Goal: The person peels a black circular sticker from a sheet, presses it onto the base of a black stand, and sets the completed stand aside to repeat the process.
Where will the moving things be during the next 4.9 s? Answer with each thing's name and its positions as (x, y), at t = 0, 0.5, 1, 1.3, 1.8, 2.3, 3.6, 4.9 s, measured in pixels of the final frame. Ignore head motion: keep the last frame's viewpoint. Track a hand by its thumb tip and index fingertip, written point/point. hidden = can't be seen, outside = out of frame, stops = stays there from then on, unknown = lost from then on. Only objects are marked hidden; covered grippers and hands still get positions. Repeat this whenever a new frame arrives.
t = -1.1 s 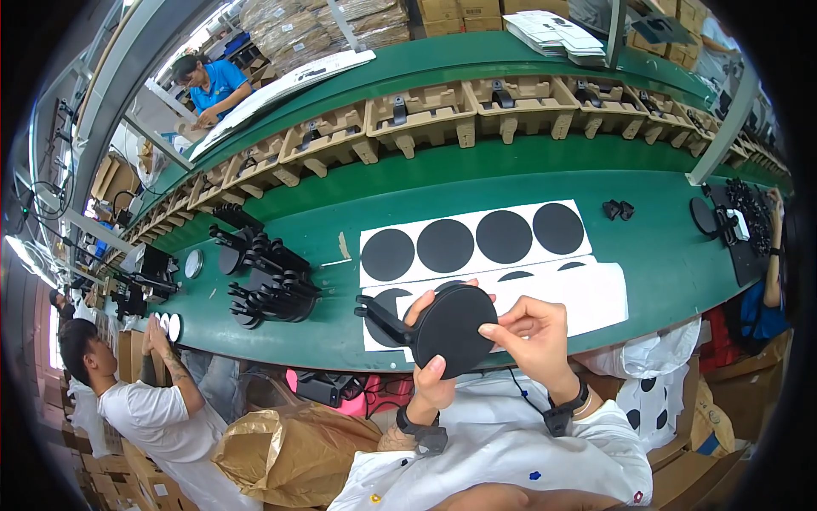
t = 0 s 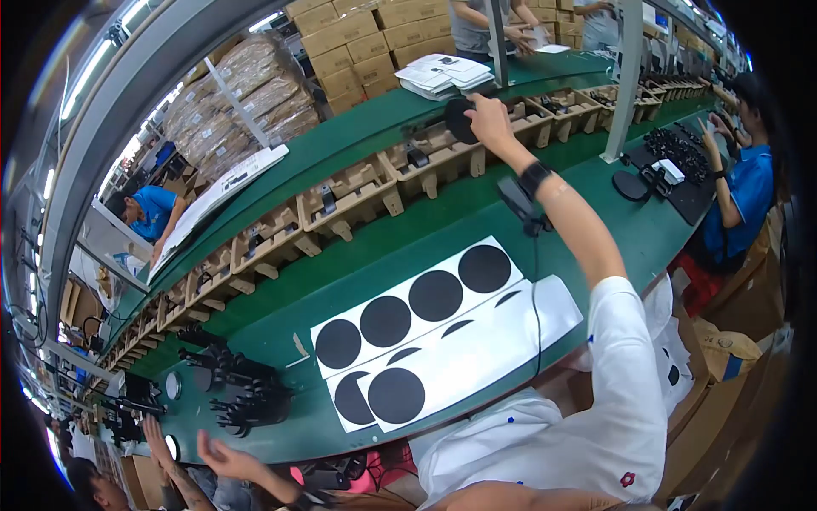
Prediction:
black stand with round base: hidden (236, 410) (238, 444) (360, 347) (387, 363) (377, 393) (386, 365) hidden
black circular sticker: (485, 268) (485, 268) (485, 268) (479, 277) (489, 329) (418, 382) (413, 350) hidden
left hand: (222, 438)/(208, 429) (247, 426)/(227, 399) (237, 453)/(218, 435) (329, 351)/(337, 332) (336, 378)/(355, 338) (330, 415)/(352, 360) (416, 420)/(377, 363) (228, 464)/(205, 440)
right hand: (469, 112)/(471, 104) (474, 145)/(478, 137) (478, 268)/(456, 269) (482, 267)/(469, 265) (506, 331)/(525, 324) (420, 390)/(441, 384) (432, 366)/(420, 358) (342, 414)/(327, 402)

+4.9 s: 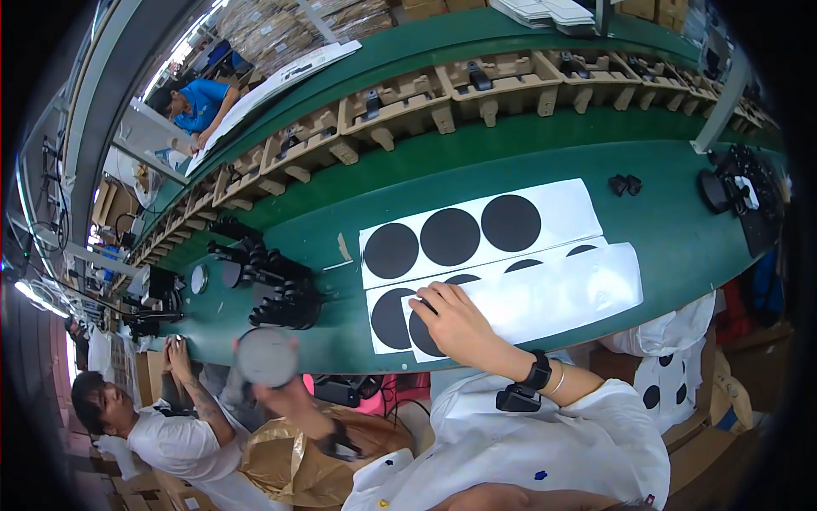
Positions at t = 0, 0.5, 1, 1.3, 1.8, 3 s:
black stand with round base: (267, 358) (370, 309) (358, 322) (386, 353) (411, 354) (409, 343)
black circular sticker: (430, 330) (423, 334) (503, 288) (430, 341) (441, 339) (419, 334)
left hand: (269, 372)/(243, 337) (399, 311)/(368, 283) (387, 319)/(358, 292) (315, 393)/(360, 298) (329, 394)/(385, 294) (405, 368)/(381, 293)
right hand: (435, 322)/(421, 304) (426, 324)/(413, 309) (507, 289)/(522, 287) (457, 349)/(481, 340) (468, 351)/(492, 348) (489, 304)/(513, 289)

